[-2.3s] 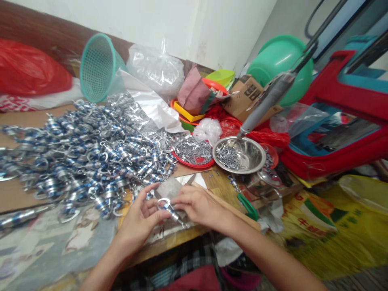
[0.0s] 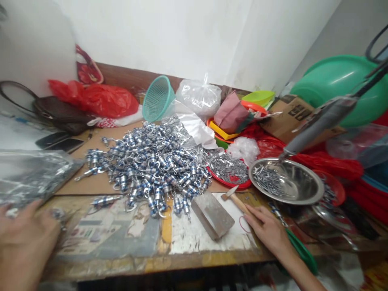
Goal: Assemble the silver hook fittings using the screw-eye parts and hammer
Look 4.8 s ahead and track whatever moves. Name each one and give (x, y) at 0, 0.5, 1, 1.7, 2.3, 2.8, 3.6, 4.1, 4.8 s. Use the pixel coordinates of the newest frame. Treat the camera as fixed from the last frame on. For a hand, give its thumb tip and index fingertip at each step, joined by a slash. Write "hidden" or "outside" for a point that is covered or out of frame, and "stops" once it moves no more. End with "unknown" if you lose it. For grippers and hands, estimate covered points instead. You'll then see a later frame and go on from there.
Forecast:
wooden-handled hammer: (252, 214) (273, 220) stops
silver hook fitting with blue bands: (104, 200) (145, 205) (191, 211) (213, 214) (218, 220) (212, 224) stops
right hand: (247, 215)/(244, 205) (240, 173)/(238, 170) (231, 168)/(231, 167) (215, 212)/(214, 212) (229, 236)/(218, 229) (220, 221)/(216, 219) (238, 171)/(232, 170) (218, 215)/(217, 218) (230, 205)/(227, 204)

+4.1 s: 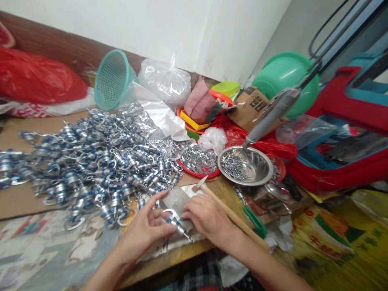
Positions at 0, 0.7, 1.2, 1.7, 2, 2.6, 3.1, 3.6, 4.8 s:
wooden-handled hammer: (229, 212) (229, 212) (227, 217) (230, 235) (227, 211) stops
silver hook fitting with blue bands: (176, 222) (176, 222) (176, 223) (176, 223) (181, 221) (180, 221) (181, 221) (183, 215) (181, 222)
left hand: (177, 225)/(168, 193) (178, 224)/(168, 193) (178, 224)/(168, 193) (179, 223)/(172, 197) (175, 216)/(176, 216) (174, 215)/(176, 216) (175, 218)/(177, 216) (176, 219)/(177, 198) (178, 219)/(179, 218)
right hand: (185, 212)/(184, 215) (196, 200)/(194, 199) (225, 219)/(215, 200) (225, 231)/(213, 211) (214, 200)/(210, 193) (200, 168)/(199, 160) (203, 164)/(200, 165) (195, 214)/(188, 216) (198, 229)/(182, 225)

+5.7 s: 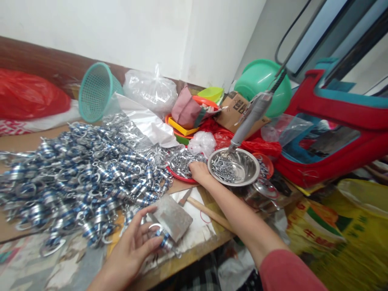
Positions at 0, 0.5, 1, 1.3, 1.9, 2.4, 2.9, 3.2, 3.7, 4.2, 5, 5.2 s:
wooden-handled hammer: (211, 213) (211, 213) (211, 213) (211, 213) (216, 215) (210, 243) (199, 245) (213, 216) (213, 221) stops
silver hook fitting with blue bands: (164, 239) (164, 237) (165, 238) (165, 238) (165, 238) (166, 239) (165, 239) (165, 236) (167, 232) (172, 228) (173, 232) (170, 232)
left hand: (164, 230)/(157, 208) (163, 231)/(153, 208) (163, 231)/(153, 208) (163, 231)/(153, 207) (164, 231)/(154, 208) (164, 230)/(152, 207) (164, 230)/(152, 206) (164, 232)/(161, 225) (163, 231)/(166, 230) (169, 230)/(167, 207) (171, 236)/(175, 234) (172, 238)/(173, 226)

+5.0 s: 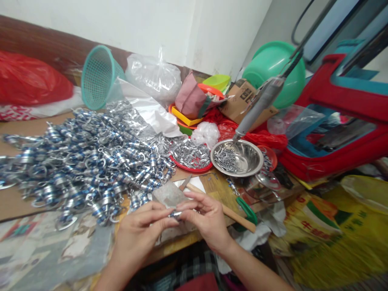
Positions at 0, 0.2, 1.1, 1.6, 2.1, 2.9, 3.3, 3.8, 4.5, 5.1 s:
wooden-handled hammer: (226, 210) (226, 210) (226, 210) (226, 210) (226, 210) (226, 210) (226, 210) (226, 210) (226, 210) (213, 201)
silver hook fitting with blue bands: (176, 214) (173, 214) (179, 216) (172, 218) (171, 220) (170, 219) (170, 217) (169, 217) (166, 213) (169, 219)
left hand: (174, 218)/(177, 216) (175, 220)/(176, 208) (168, 216)/(172, 215) (169, 214)/(170, 218) (172, 214)/(163, 197) (169, 214)/(157, 202) stops
right hand: (179, 214)/(182, 195) (176, 215)/(179, 197) (176, 223)/(179, 202) (185, 224)/(169, 219) (194, 167)/(191, 166) (184, 187)/(180, 186) (180, 200)/(172, 200) (168, 204)/(167, 209) (165, 224)/(170, 227) (203, 197)/(202, 193)

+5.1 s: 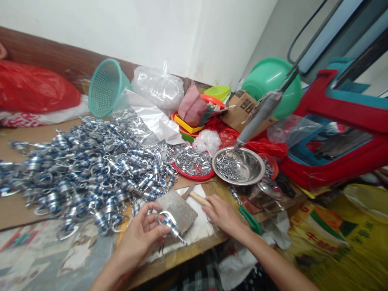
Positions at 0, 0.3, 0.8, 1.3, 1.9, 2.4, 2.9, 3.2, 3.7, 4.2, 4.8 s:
wooden-handled hammer: (217, 210) (227, 209) (218, 213) (203, 206) (217, 209) stops
silver hook fitting with blue bands: (172, 228) (173, 226) (134, 218) outside hidden hidden hidden hidden hidden hidden hidden
silver hook fitting with blue bands: hidden hidden hidden hidden hidden (170, 215) (171, 213) (170, 215) (176, 218) (174, 229) (175, 230)
left hand: (171, 224)/(161, 210) (171, 224)/(160, 209) (137, 222)/(126, 205) unknown
right hand: (207, 205)/(205, 201) (216, 216)/(205, 199) (208, 215)/(201, 199) (200, 189)/(195, 186) (196, 161)/(195, 162) (195, 166)/(193, 167) (180, 212)/(180, 212) (184, 219)/(178, 216) (178, 228)/(175, 216) (176, 236)/(171, 229) (173, 238)/(173, 231)

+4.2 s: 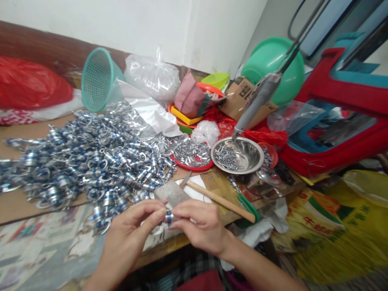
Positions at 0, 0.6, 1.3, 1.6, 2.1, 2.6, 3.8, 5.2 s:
left hand: (165, 212)/(168, 214) (168, 216)/(165, 203) (170, 211)/(164, 195) (168, 213)/(158, 196) (168, 214)/(158, 199) (168, 215)/(166, 200) (169, 215)/(158, 203) (169, 214)/(158, 202)
right hand: (172, 223)/(168, 218) (171, 226)/(171, 219) (193, 156)/(193, 154) (187, 170)/(184, 167) (176, 207)/(170, 212) (174, 208)/(167, 212) (182, 199)/(181, 191) (199, 192)/(197, 185)

